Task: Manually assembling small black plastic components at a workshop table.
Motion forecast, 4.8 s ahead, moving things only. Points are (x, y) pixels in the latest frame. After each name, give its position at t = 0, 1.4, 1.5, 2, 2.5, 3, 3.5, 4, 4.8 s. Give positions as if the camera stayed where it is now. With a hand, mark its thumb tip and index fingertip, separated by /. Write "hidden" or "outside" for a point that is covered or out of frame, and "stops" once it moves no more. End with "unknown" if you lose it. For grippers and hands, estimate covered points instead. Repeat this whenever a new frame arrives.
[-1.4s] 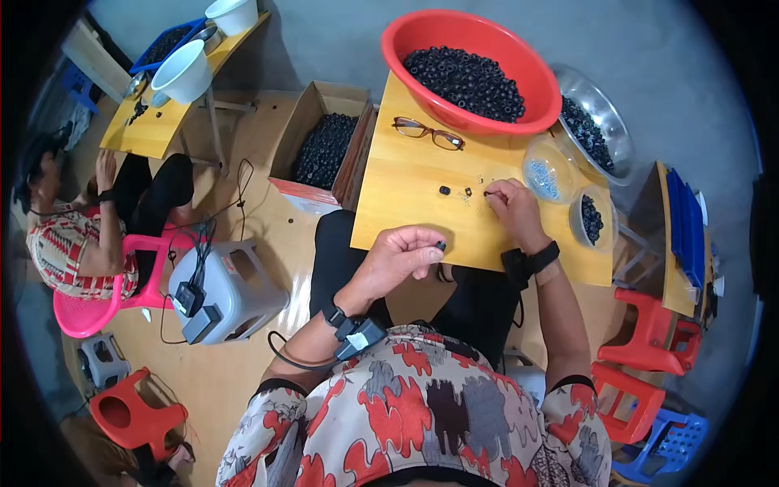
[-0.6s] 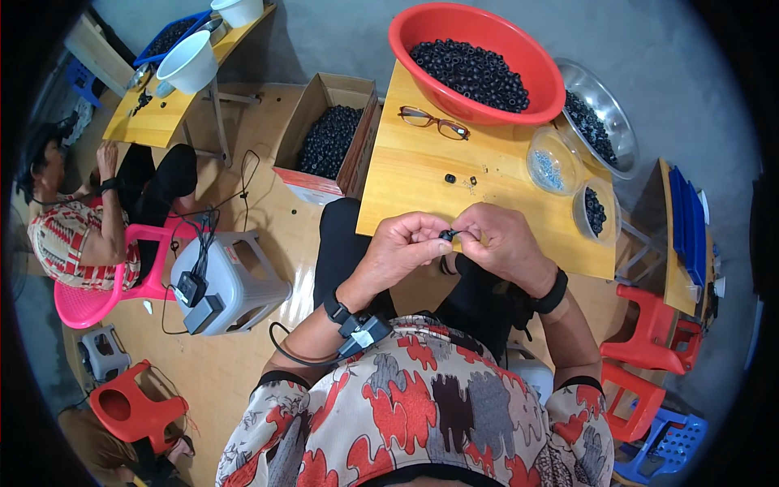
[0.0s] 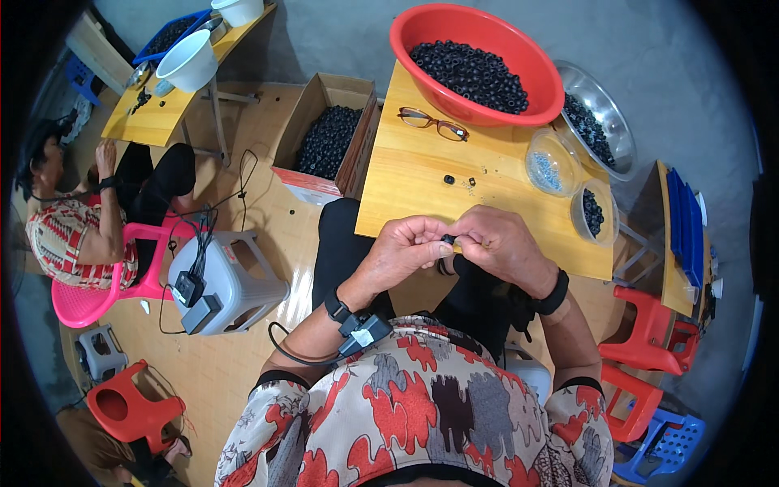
small black plastic insert: (453, 240) (454, 235) (453, 233) (446, 224) (446, 225) (450, 225) (457, 232) (456, 231) hidden
left hand: (451, 249)/(455, 236) (446, 243)/(458, 229) (446, 242)/(458, 229) (440, 231)/(454, 232) (434, 224)/(450, 226) (435, 230)/(448, 223) (449, 241)/(457, 231) (451, 245)/(457, 232) (448, 226)/(459, 230)
right hand: (464, 238)/(456, 230) (467, 237)/(453, 224) (466, 237)/(452, 225) (458, 246)/(457, 214) (439, 240)/(451, 218) (445, 244)/(456, 219) (465, 237)/(463, 226) (464, 236)/(466, 230) (448, 252)/(460, 219)

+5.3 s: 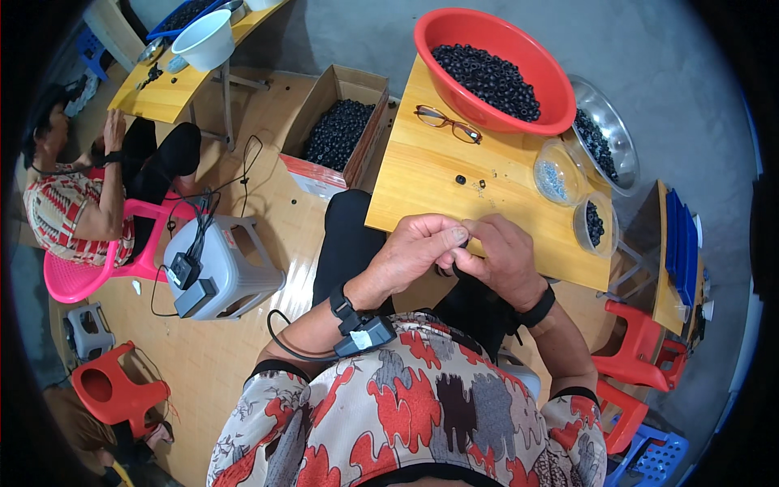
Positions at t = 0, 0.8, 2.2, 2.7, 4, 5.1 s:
left hand: (460, 228)/(469, 237) (462, 238)/(469, 255) (464, 239)/(470, 244) stops
right hand: (452, 254)/(469, 228) (458, 256)/(488, 242) (464, 250)/(489, 241) (464, 267)/(479, 224) (480, 239)/(477, 227) (480, 241)/(476, 228)

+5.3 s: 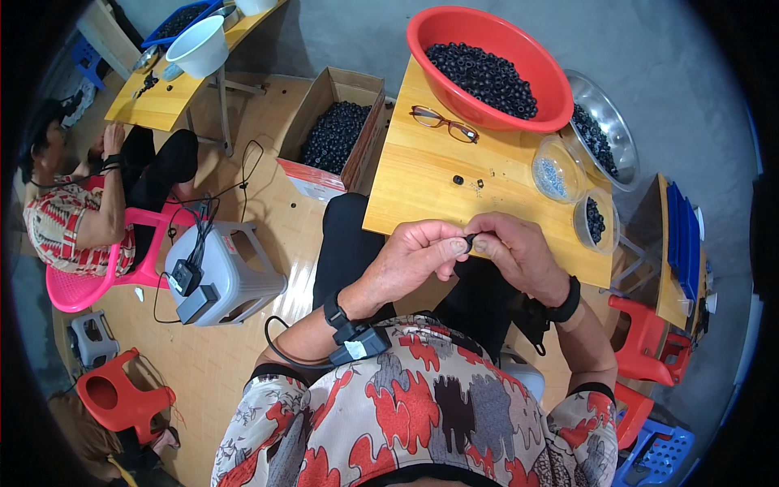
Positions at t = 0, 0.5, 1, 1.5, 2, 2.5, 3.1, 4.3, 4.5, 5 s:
round black plastic cap: (467, 243) (463, 243) (462, 243) (469, 234) (465, 234) (464, 239) (456, 238) (454, 236) stops
left hand: (461, 244)/(471, 245) (458, 238)/(468, 242) (454, 232)/(465, 237) (457, 238)/(469, 244) (453, 231)/(464, 239) (455, 239)/(464, 247) (448, 234)/(459, 237) (447, 241)/(456, 227) (451, 249)/(454, 232) (452, 249)/(449, 231)
right hand: (479, 243)/(473, 230) (467, 252)/(465, 230) (453, 256)/(477, 238) (466, 251)/(484, 232) (458, 246)/(480, 232) (457, 251)/(481, 240) (450, 248)/(473, 237) (479, 231)/(473, 219) (472, 244)/(471, 229) (472, 248)/(474, 238)

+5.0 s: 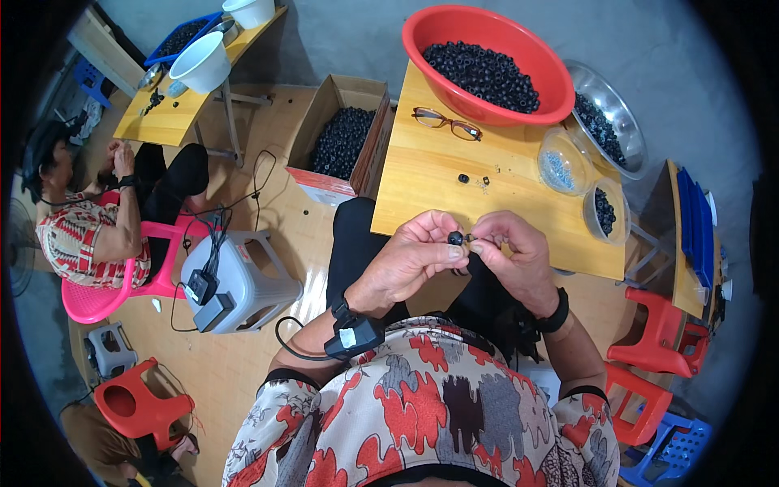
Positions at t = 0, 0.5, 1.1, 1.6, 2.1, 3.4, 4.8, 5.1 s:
left hand: (458, 248)/(454, 230) (457, 244)/(458, 228) (451, 236)/(457, 217) (456, 241)/(462, 224) (460, 241)/(463, 226) (445, 222)/(460, 225) (459, 241)/(469, 246) (459, 243)/(470, 242)
right hand: (478, 246)/(479, 235) (475, 247)/(475, 235) (483, 236)/(483, 223) (477, 241)/(477, 230) (478, 243)/(466, 224) (453, 247)/(468, 228) (476, 240)/(468, 234) (473, 247)/(471, 236)

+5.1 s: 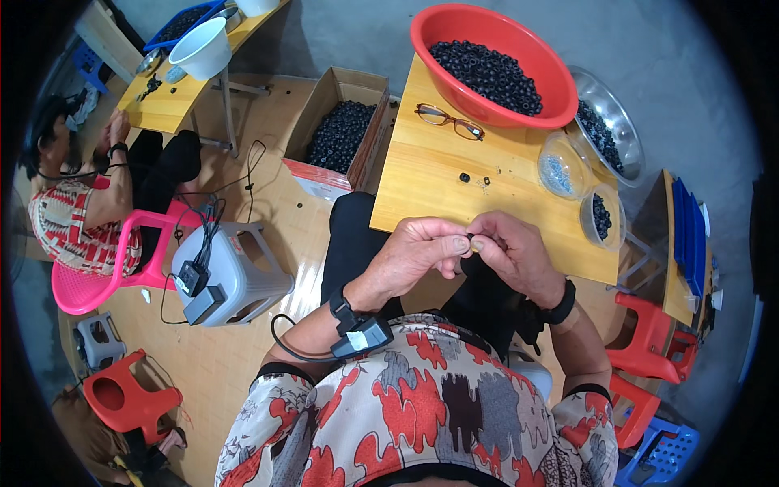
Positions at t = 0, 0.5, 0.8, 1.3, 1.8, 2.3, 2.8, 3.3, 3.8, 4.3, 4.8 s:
left hand: (462, 240)/(472, 240) (462, 233)/(473, 239) (461, 231)/(473, 243) (465, 239)/(474, 260) (466, 241)/(468, 255) (458, 230)/(470, 238) (452, 226)/(466, 231) (454, 227)/(466, 228) (465, 242)/(471, 233) stops
right hand: (475, 244)/(474, 234) (458, 265)/(490, 237) (458, 258)/(489, 239) (466, 257)/(493, 243) (462, 262)/(489, 244) (461, 254)/(484, 227) (485, 225)/(483, 216) (478, 234)/(479, 225) (481, 239)/(486, 228) (483, 231)/(483, 227) (477, 245)/(483, 236)

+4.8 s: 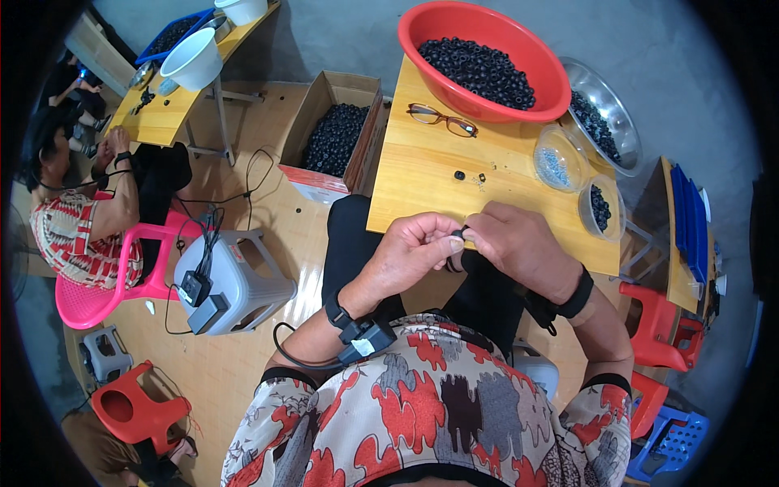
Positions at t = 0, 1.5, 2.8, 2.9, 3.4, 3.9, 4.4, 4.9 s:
round black plastic cap: (458, 235) (462, 233) (464, 237) (464, 237) (470, 234) (465, 228) (486, 220) hidden
small black plastic insert: (465, 229) (467, 224) hidden hidden hidden hidden (492, 216) hidden
left hand: (460, 244)/(465, 236) (454, 220)/(466, 231) (457, 226)/(466, 237) (456, 227)/(466, 234) (458, 231)/(468, 242) (452, 221)/(463, 236) (451, 219)/(462, 232) (442, 212)/(450, 225)
right hand: (474, 242)/(479, 232) (457, 251)/(477, 221) (455, 252)/(476, 230) (456, 249)/(479, 231) (462, 246)/(488, 233) (454, 239)/(476, 228) (480, 233)/(491, 214) (599, 202)/(607, 198)

